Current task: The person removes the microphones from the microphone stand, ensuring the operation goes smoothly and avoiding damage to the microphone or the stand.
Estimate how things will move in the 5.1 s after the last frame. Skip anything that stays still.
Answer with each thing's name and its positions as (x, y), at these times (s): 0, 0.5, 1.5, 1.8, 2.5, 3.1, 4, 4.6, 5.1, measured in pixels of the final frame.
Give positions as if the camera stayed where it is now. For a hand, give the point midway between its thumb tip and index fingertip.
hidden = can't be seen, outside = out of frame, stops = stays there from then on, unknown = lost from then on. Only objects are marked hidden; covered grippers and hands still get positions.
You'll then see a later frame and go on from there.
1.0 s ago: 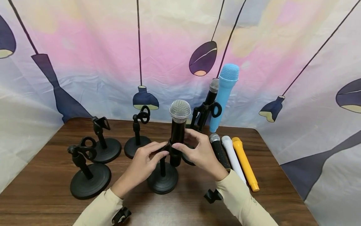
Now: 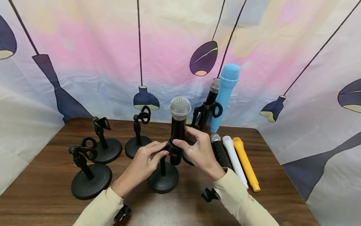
black microphone with silver head: (178, 130) (179, 130) (178, 128) (179, 128) (178, 126) (180, 127) (180, 124) (181, 123) (182, 121)

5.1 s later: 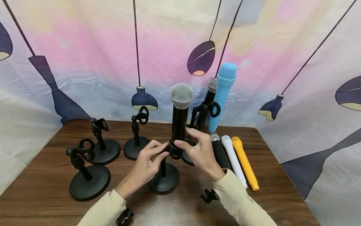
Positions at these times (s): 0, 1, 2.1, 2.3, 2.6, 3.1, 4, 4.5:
black microphone with silver head: (179, 121) (178, 119) (180, 118) (180, 117) (180, 116) (180, 114) (180, 113) (181, 111)

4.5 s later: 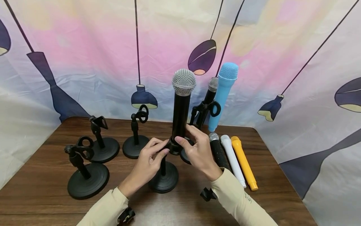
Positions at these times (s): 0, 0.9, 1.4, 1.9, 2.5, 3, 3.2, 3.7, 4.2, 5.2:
black microphone with silver head: (181, 110) (180, 106) (181, 104) (181, 101) (183, 96) (193, 93) (192, 109) (205, 138) (211, 159) (244, 178)
black microphone stand with open clip: (163, 165) (163, 165) (163, 165) (163, 165) (163, 165) (164, 165) (164, 165) (158, 165) (143, 165) (124, 164)
left hand: (164, 145) (164, 144) (164, 144) (163, 144) (165, 145) (165, 147) (165, 150) (157, 150) (140, 149) (118, 146)
right hand: (171, 131) (171, 128) (171, 125) (171, 124) (175, 117) (185, 118) (188, 130) (203, 155) (214, 171) (247, 188)

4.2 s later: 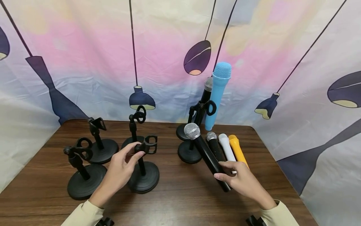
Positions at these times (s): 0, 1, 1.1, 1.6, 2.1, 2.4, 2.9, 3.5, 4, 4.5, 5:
black microphone with silver head: (208, 157) (240, 176) (242, 174) (257, 161) (255, 160) stops
black microphone stand with open clip: (142, 164) (123, 164) stops
left hand: (138, 149) (117, 146) (116, 146) (115, 146) (115, 146) (115, 146) (112, 148) (126, 172) (176, 160) (188, 136) (194, 129)
right hand: (211, 169) (244, 185) (247, 184) (259, 170) (256, 167) (254, 168) (253, 168) (258, 161) (235, 156) (213, 160) (205, 155)

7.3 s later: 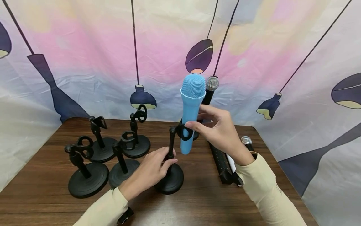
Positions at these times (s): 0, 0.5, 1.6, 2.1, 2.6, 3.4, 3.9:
large light blue microphone: (191, 113) (190, 113) (193, 109) (191, 108) (193, 104) (193, 100) (192, 100)
left hand: (172, 159) (174, 137) (176, 128) (175, 128) (175, 128) (175, 129) (174, 131)

